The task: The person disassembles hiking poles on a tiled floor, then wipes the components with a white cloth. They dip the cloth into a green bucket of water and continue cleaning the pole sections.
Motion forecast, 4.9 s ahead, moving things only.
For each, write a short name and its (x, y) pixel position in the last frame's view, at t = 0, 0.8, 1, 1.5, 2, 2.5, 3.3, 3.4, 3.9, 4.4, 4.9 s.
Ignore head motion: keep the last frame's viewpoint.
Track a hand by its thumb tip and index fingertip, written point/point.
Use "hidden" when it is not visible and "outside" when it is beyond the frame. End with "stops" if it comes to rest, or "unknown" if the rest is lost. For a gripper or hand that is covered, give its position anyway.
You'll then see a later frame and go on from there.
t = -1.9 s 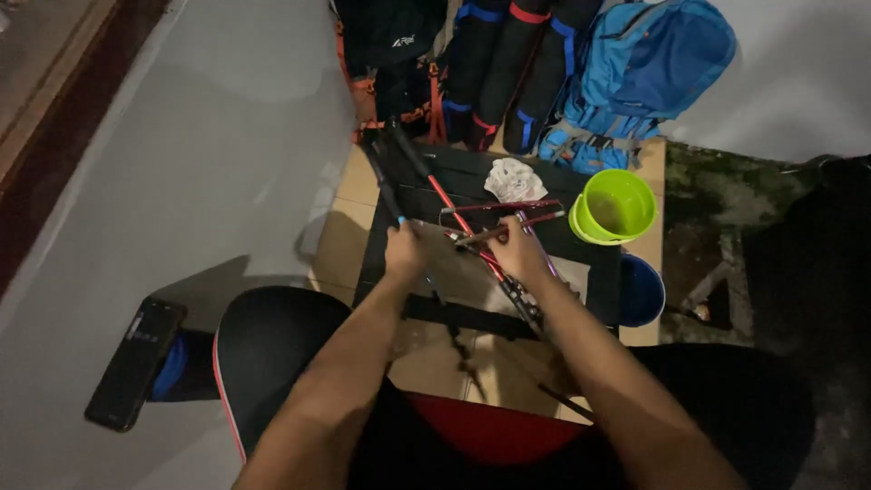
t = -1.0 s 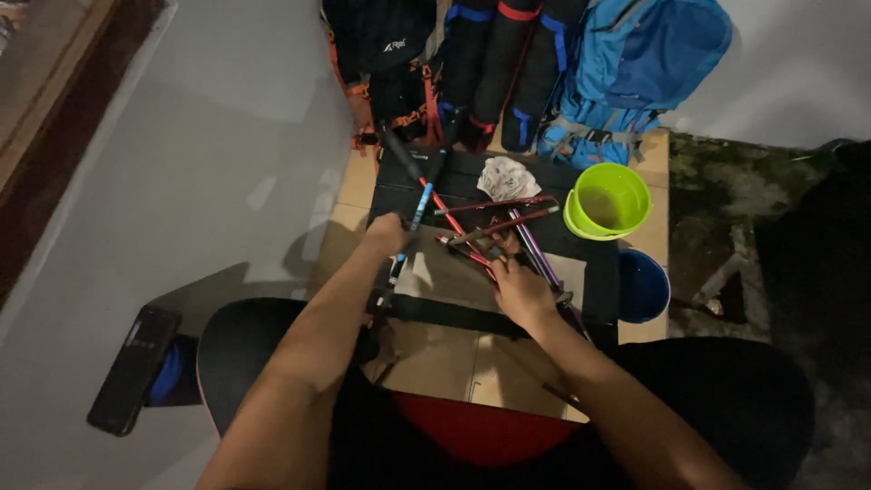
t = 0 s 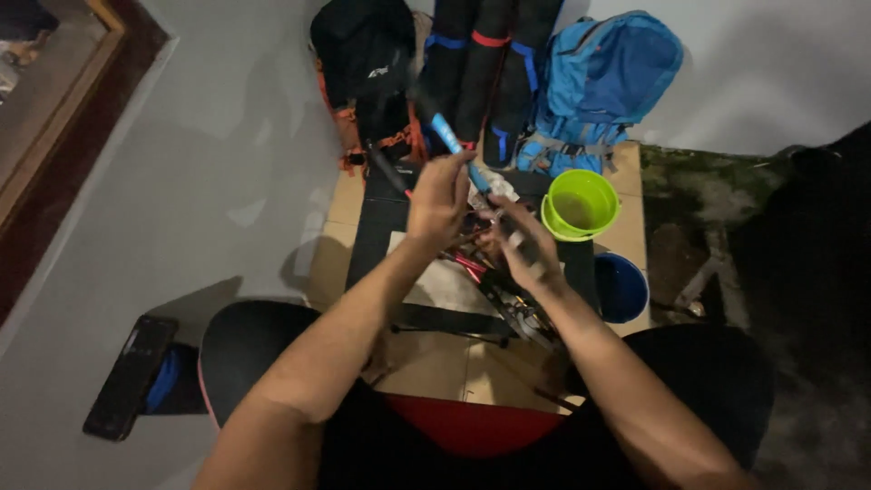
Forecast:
blue and black hiking pole: (470, 169) (383, 213) (373, 213) (372, 221) (370, 220) (374, 216) (368, 236) stops
red hiking pole with black grip: (464, 259) (464, 259) (464, 259) (464, 259) (452, 217) (457, 219) (453, 245) (443, 242) (413, 233) (390, 176) (359, 201)
red folding hiking pole: (479, 226) (479, 226) (479, 226) (479, 226) (479, 226) (479, 226) (489, 230) (495, 231) (503, 229) (491, 225) (491, 225)
left hand: (463, 170)/(475, 153) (388, 221)/(384, 222) (376, 224)/(374, 225) (374, 235)/(368, 234) (375, 234)/(369, 234) (377, 233)/(370, 221) (422, 219)/(426, 215) (416, 219)/(418, 211) (350, 208)/(358, 199) (389, 192)/(391, 179) (366, 211)/(365, 209)
right hand: (495, 225)/(490, 200) (475, 282)/(485, 269) (468, 287)/(476, 271) (473, 279)/(485, 266) (481, 270)/(493, 264) (490, 275)/(501, 268) (496, 266)/(508, 260) (503, 258)/(511, 257) (507, 278)/(507, 267) (491, 263)/(486, 258) (462, 279)/(463, 274)

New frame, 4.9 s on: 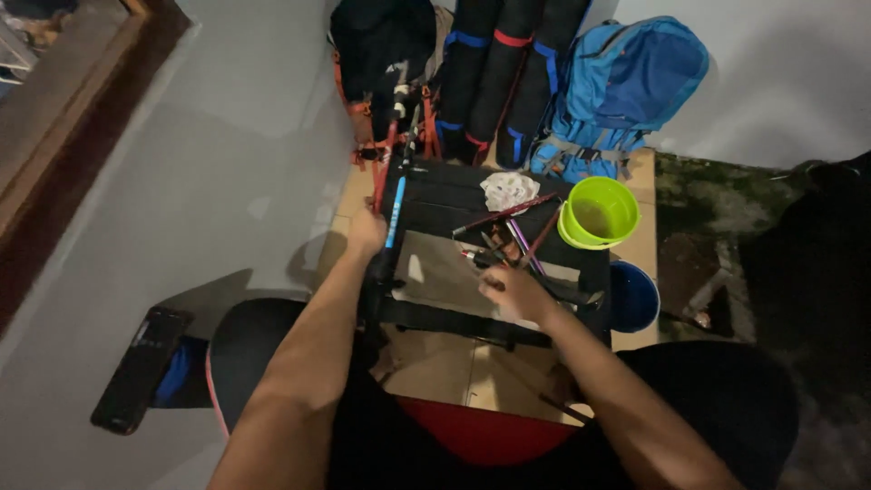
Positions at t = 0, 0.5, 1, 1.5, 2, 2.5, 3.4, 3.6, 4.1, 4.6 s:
blue and black hiking pole: (391, 235) (391, 235) (391, 235) (413, 235) (397, 224) (400, 228) (414, 233) stops
red hiking pole with black grip: (377, 201) (383, 218) (393, 223) (389, 219) (382, 218) (386, 219) (405, 227) stops
red folding hiking pole: (514, 231) (514, 231) (514, 231) (514, 231) (514, 231) (510, 244) (503, 249) (513, 253) (514, 250) (493, 255)
left hand: (379, 210)/(378, 208) (383, 234)/(376, 219) (395, 238)/(388, 213) (423, 254)/(396, 217) (390, 241)/(388, 214) (398, 247)/(392, 219) (464, 242)/(475, 231) (478, 233)/(481, 219) (502, 290)/(502, 237) (498, 260)/(497, 254)
right hand: (478, 285)/(478, 280) (514, 265)/(515, 256) (518, 268)/(521, 262) (520, 268)/(524, 259) (521, 285)/(532, 264) (513, 286)/(530, 264) (515, 285)/(527, 268) (528, 272)/(540, 245) (542, 265)/(542, 260) (524, 251)/(527, 244)

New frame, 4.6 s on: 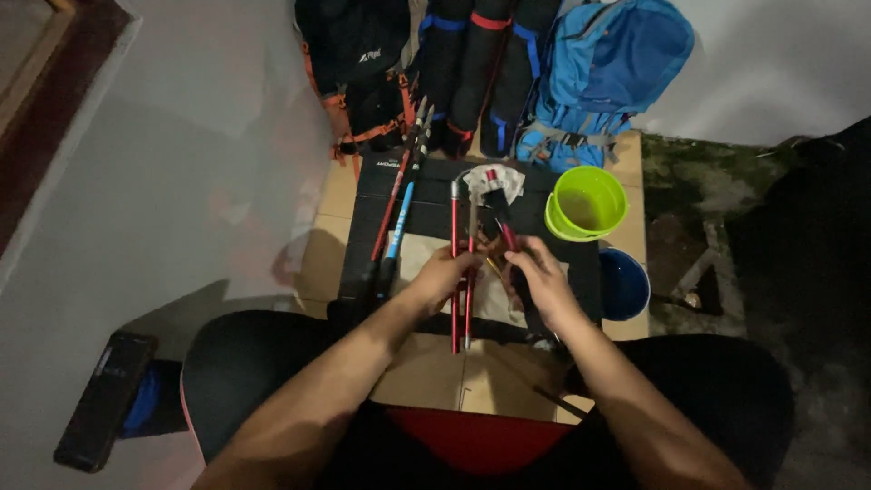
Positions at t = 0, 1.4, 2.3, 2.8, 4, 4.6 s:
red folding hiking pole: (475, 259) (417, 255) (385, 211) (305, 192) (344, 207) (481, 270)
purple and gold folding hiking pole: (506, 279) (520, 275) (499, 258) (372, 214) (384, 219) (370, 223)
left hand: (483, 260)/(482, 253) (432, 217)/(442, 239) (413, 186)/(411, 195) (333, 175)/(333, 184) (373, 199)/(370, 200) (493, 260)/(491, 249)
right hand: (509, 251)/(512, 243) (505, 280)/(521, 269) (488, 251)/(508, 239) (356, 212)/(371, 209) (360, 226)/(373, 223) (456, 310)/(483, 272)

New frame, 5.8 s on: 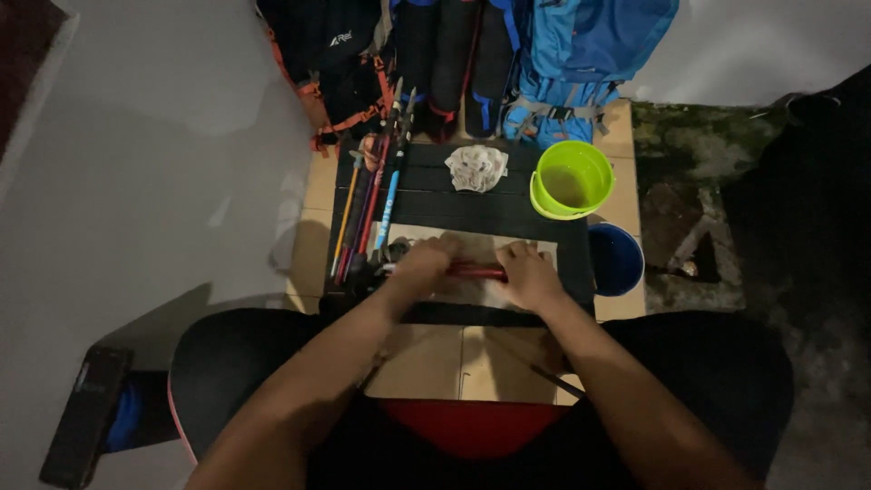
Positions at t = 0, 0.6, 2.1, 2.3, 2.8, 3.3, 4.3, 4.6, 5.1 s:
blue and black hiking pole: (384, 225) (384, 225) (379, 221) (377, 213) (369, 198) (369, 197) (355, 210) stops
red hiking pole with black grip: (369, 212) (369, 212) (368, 210) (368, 200) (363, 185) (360, 183) (346, 196) stops
red folding hiking pole: (470, 271) (444, 279) (482, 242) (484, 238) (484, 239) (476, 238) (448, 199) stops
purple and gold folding hiking pole: (352, 212) (352, 212) (359, 204) (358, 198) (358, 177) stops
beige cloth: (470, 259) (470, 259) (470, 259) (470, 259) (470, 259) (470, 259) (470, 259) (454, 269) (459, 294)
left hand: (456, 285)/(454, 257) (406, 229)/(405, 233) (374, 242)/(348, 202) (359, 240)/(349, 189) (371, 212)/(363, 159) (366, 204)/(354, 156) (425, 245)/(423, 228) (422, 288)/(427, 261) (407, 252)/(400, 241)
right hand: (492, 281)/(500, 259) (474, 299)/(481, 254) (515, 266)/(516, 249) (520, 265)/(523, 245) (522, 261)/(521, 248) (510, 258)/(512, 247) (463, 236)/(467, 219) (496, 304)/(493, 277) (531, 265)/(533, 267)

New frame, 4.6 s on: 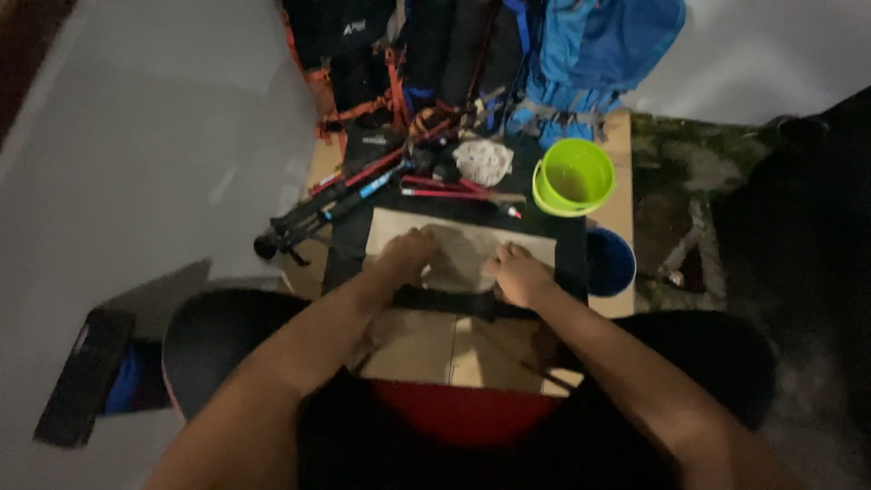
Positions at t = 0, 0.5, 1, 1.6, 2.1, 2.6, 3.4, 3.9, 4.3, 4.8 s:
beige cloth: (460, 256) (469, 268) (481, 246) (465, 268) (463, 265) (467, 264) (469, 260) (467, 269) (463, 268) (470, 250)
left hand: (423, 275)/(429, 250) (413, 236)/(407, 226) (418, 236)/(421, 223) (393, 273)/(403, 263) (391, 223)/(391, 213) (415, 269)/(406, 234) (400, 240)/(404, 232) (405, 283)/(401, 271) (409, 253)/(402, 247) (407, 239)/(421, 221)
right hand: (497, 294)/(494, 268) (537, 254)/(539, 256) (544, 247)/(539, 238) (530, 280)/(527, 279) (533, 268)/(529, 266) (527, 271)/(528, 256) (531, 266)/(533, 250) (532, 287)/(526, 274) (516, 294)/(515, 273) (526, 269)/(520, 252)

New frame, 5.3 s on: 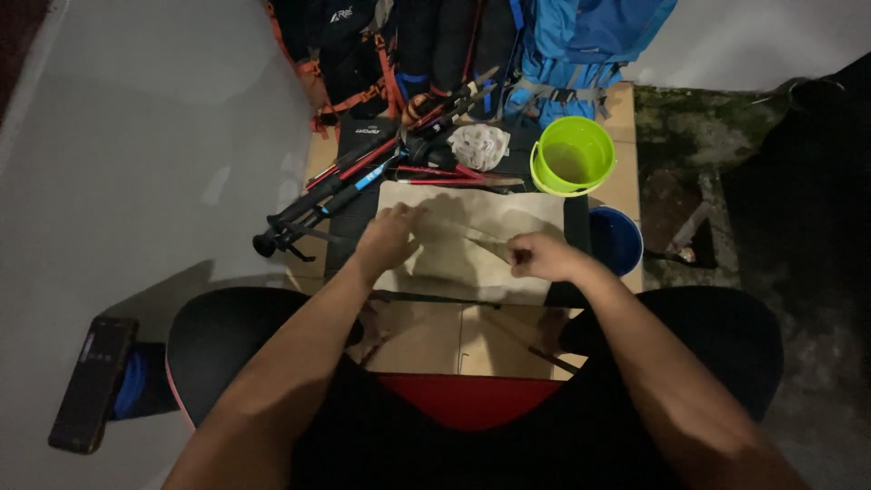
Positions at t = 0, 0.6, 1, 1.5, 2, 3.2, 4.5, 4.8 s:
beige cloth: (463, 245) (475, 267) (495, 269) (480, 226) (465, 248) (532, 241) (529, 258) (516, 227)
left hand: (420, 242)/(418, 217) (479, 302)/(494, 256) (476, 296)/(486, 260) (422, 216)/(415, 217) (425, 259)/(420, 207) (457, 203)/(456, 200) (526, 288)/(545, 252) (498, 272)/(497, 222)
right hand: (509, 271)/(504, 259) (503, 274)/(503, 271) (537, 262)/(533, 250) (538, 218)/(544, 195) (495, 269)/(502, 231) (610, 221)/(604, 218) (522, 291)/(518, 236) (524, 247)/(522, 214)

